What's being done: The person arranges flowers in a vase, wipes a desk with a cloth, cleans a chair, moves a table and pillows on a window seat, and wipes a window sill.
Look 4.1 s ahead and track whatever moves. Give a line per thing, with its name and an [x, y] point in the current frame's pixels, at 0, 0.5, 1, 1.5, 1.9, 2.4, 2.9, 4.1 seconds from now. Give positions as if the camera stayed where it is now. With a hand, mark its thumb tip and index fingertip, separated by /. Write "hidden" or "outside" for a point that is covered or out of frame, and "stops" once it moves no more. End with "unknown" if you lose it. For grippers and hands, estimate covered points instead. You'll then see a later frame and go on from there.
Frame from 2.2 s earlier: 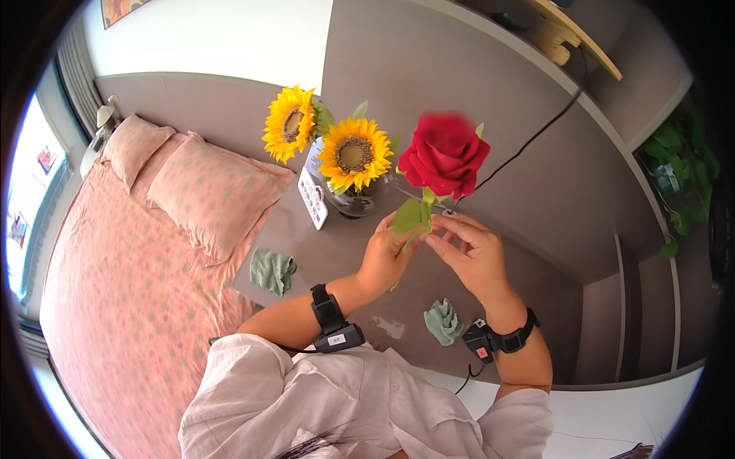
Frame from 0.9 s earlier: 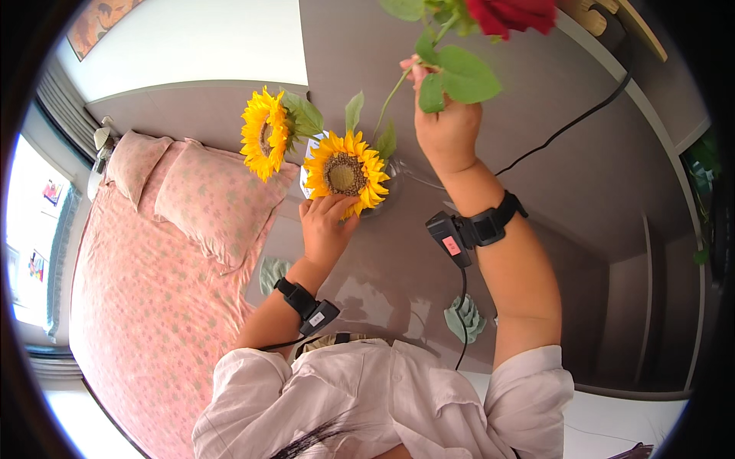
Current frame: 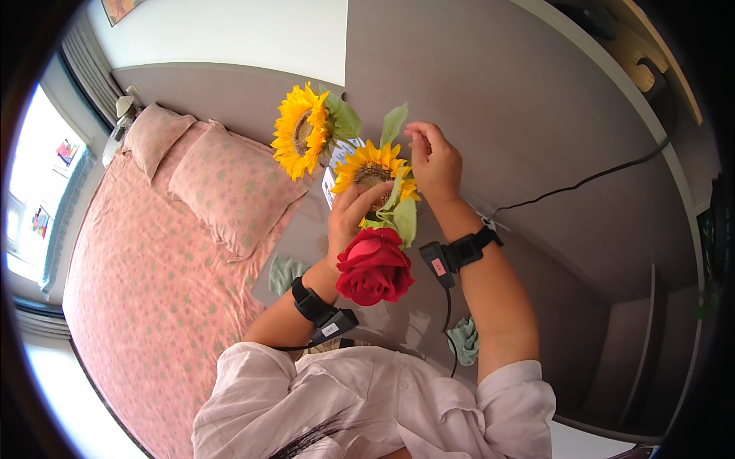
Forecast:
red rose with leafy stem: [376, 259] [350, 64] [287, 91] [267, 118] [258, 122] stops
green cleaning cloth: [464, 342] [464, 342] [464, 342] [464, 342] [464, 342] [464, 342] [466, 335] [437, 324]
left hand: [396, 223]/[387, 187] [379, 130]/[371, 128] [354, 171]/[339, 147] [313, 174]/[273, 156] [302, 176]/[258, 151] [353, 244]/[351, 253] [388, 304]/[386, 309] [371, 299]/[372, 300]
right hand: [416, 134]/[414, 128] [394, 152]/[395, 134] [365, 127]/[365, 119] [365, 142]/[366, 131] [378, 145]/[382, 126] [483, 273]/[485, 264] [450, 349]/[464, 335] [426, 340]/[427, 323]

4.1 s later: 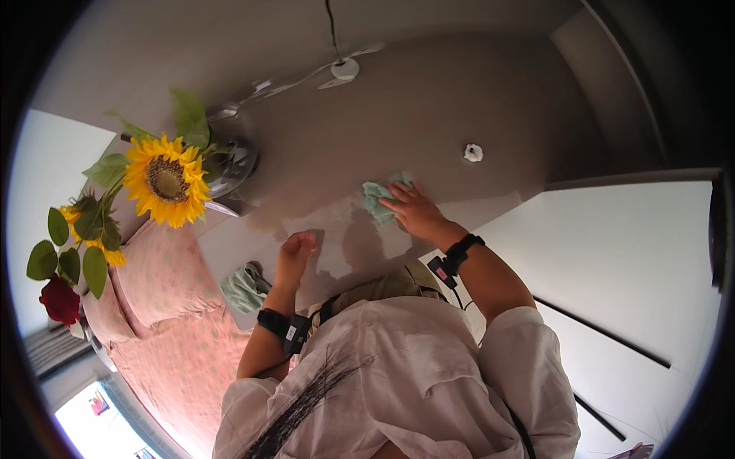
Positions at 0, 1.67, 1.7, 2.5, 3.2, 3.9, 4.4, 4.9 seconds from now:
green cleaning cloth: [385, 199] [402, 205] stops
small white figurine: [473, 153] [110, 85] [70, 82] hidden hidden hidden hidden hidden

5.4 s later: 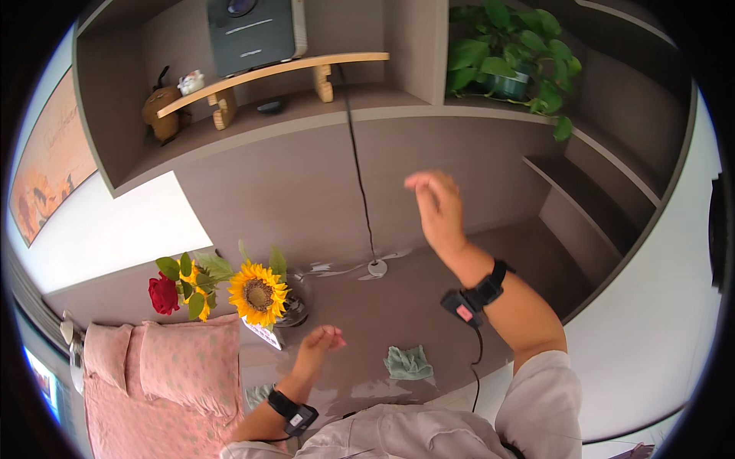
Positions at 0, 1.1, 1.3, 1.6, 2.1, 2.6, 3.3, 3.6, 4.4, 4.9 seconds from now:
green cleaning cloth: [408, 364] [401, 362] [399, 361] [384, 359] [337, 361] [289, 388] [297, 363] [296, 451] [291, 431] [326, 359]
green cleaning cloth: [257, 396] [257, 396] [257, 396] [264, 400] [276, 400] [265, 420] [239, 426] [245, 430] [245, 429] [251, 427]
left hand: [330, 331]/[338, 333] [346, 386]/[352, 386] [347, 390]/[353, 390] [286, 403]/[275, 400] [289, 414]/[276, 405] [281, 426]/[276, 423] [250, 431]/[246, 430] [255, 435]/[252, 435] stops
right hand: [419, 185]/[413, 188] [411, 383]/[405, 365] [411, 377]/[404, 361] [393, 372]/[392, 355] [344, 372]/[344, 353] [316, 397]/[298, 389] [318, 371]/[309, 360] [317, 447]/[306, 448] [312, 420]/[303, 431] [350, 357]/[336, 352]

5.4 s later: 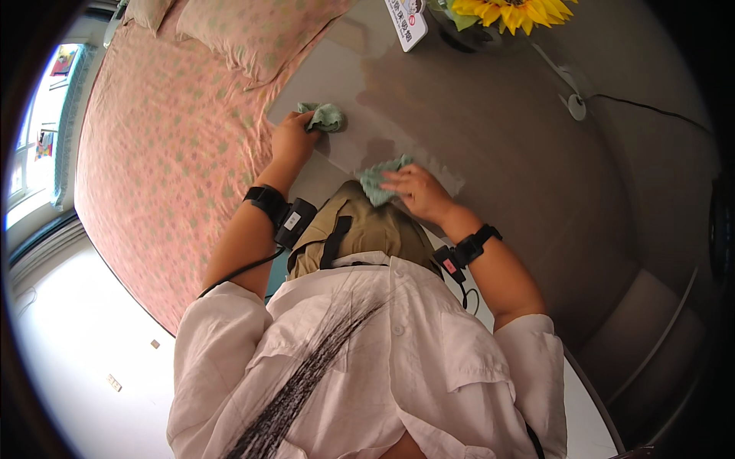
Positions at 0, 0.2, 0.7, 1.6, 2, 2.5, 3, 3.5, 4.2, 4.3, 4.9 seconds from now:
green cleaning cloth: [384, 180] [401, 220] [450, 130] [542, 100] [419, 96] [585, 194] [511, 137] [501, 164] [462, 179] [410, 195] [533, 262]
green cleaning cloth: [323, 117] [341, 120] [353, 123] [360, 125] [343, 129] [338, 126] [333, 122] [331, 117] [360, 118] [362, 115] [351, 169]
left hand: [316, 132]/[315, 114] [334, 135]/[334, 117] [337, 132]/[341, 122] [342, 132]/[345, 119] [327, 135]/[329, 124] [327, 133]/[326, 122] [325, 130]/[320, 117] [321, 126]/[316, 122] [349, 128]/[341, 119] [351, 128]/[342, 118] [349, 179]/[344, 164]
right hand: [404, 191]/[383, 182] [421, 224]/[403, 219] [454, 152]/[451, 134] [536, 113]/[545, 98] [435, 113]/[417, 103] [575, 202]/[585, 189] [507, 156]/[506, 139] [510, 191]/[506, 166] [465, 207]/[463, 184] [423, 213]/[412, 195] [526, 269]/[537, 261]

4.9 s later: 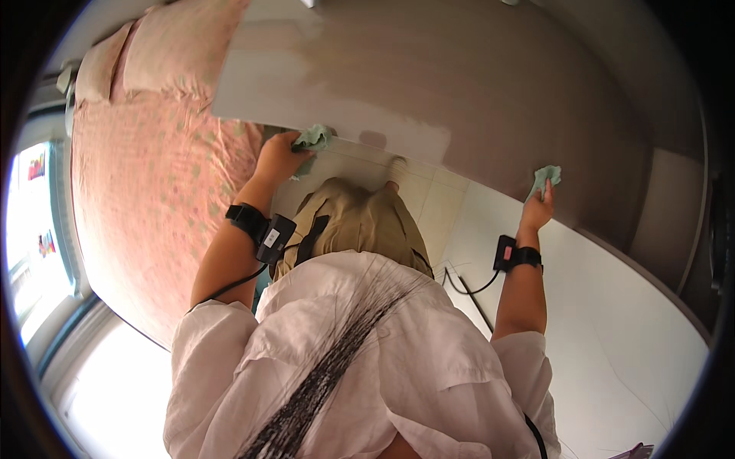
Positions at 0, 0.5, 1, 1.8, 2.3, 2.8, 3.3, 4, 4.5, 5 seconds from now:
green cleaning cloth: [546, 180] [358, 110] [305, 158] [305, 92] [406, 127] [470, 144] [398, 130] [398, 112] [331, 83] [283, 73]
green cleaning cloth: [311, 142] [288, 192] [297, 204] [294, 211] [330, 202] [343, 200] [338, 205] [335, 213] [326, 215] [319, 210]
left hand: [312, 152]/[304, 141] [293, 196]/[290, 194] [301, 205]/[300, 204] [298, 210]/[298, 209] [335, 202]/[333, 201] [349, 201]/[347, 200] [343, 205]/[341, 203] [339, 211]/[338, 211] [329, 212]/[329, 212] [326, 211]/[327, 211]
right hand: [541, 190]/[549, 177] [372, 126]/[358, 112] [311, 143]/[299, 152] [309, 107]/[311, 102] [414, 139]/[412, 134] [462, 166]/[463, 162] [403, 141]/[401, 137] [403, 122]/[404, 117] [341, 89]/[340, 84] [292, 76]/[290, 71]

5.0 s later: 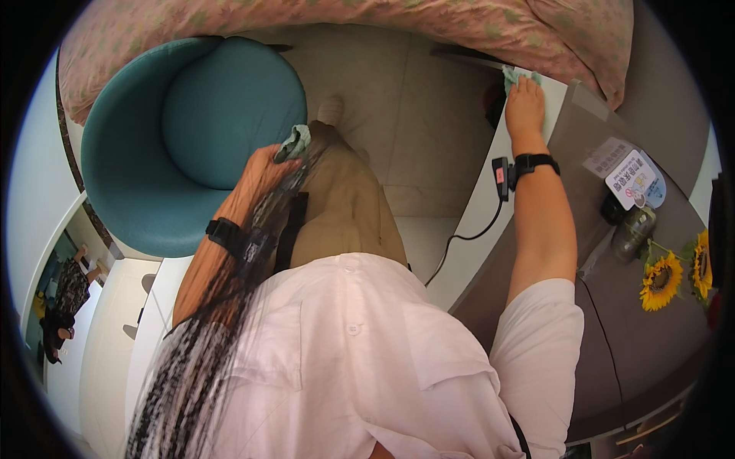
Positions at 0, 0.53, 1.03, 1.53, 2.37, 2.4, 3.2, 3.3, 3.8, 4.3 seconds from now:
green cleaning cloth: [519, 79] [504, 118] [505, 118] [462, 217] [463, 160] [459, 172] [543, 137] [551, 103] [585, 50] [534, 36]
green cleaning cloth: [294, 147] [301, 143] [298, 138] [305, 137] [302, 133] [302, 132] [508, 137] [537, 147] [580, 86] [598, 146]
left hand: [298, 163]/[295, 158] [304, 156]/[301, 152] [304, 150]/[300, 145] [306, 148]/[303, 143] [311, 141]/[307, 138] [312, 139]/[308, 136] [512, 157]/[509, 146] [544, 162]/[542, 150] [582, 93]/[576, 75] [524, 43]/[531, 31]
right hand: [514, 92]/[518, 87] [509, 123]/[515, 115] [499, 139]/[507, 130] [461, 221]/[465, 217] [462, 175]/[466, 170] [458, 186]/[462, 182] [558, 149]/[551, 119] [558, 142]/[549, 112] [586, 98]/[580, 84] [610, 149]/[611, 156]

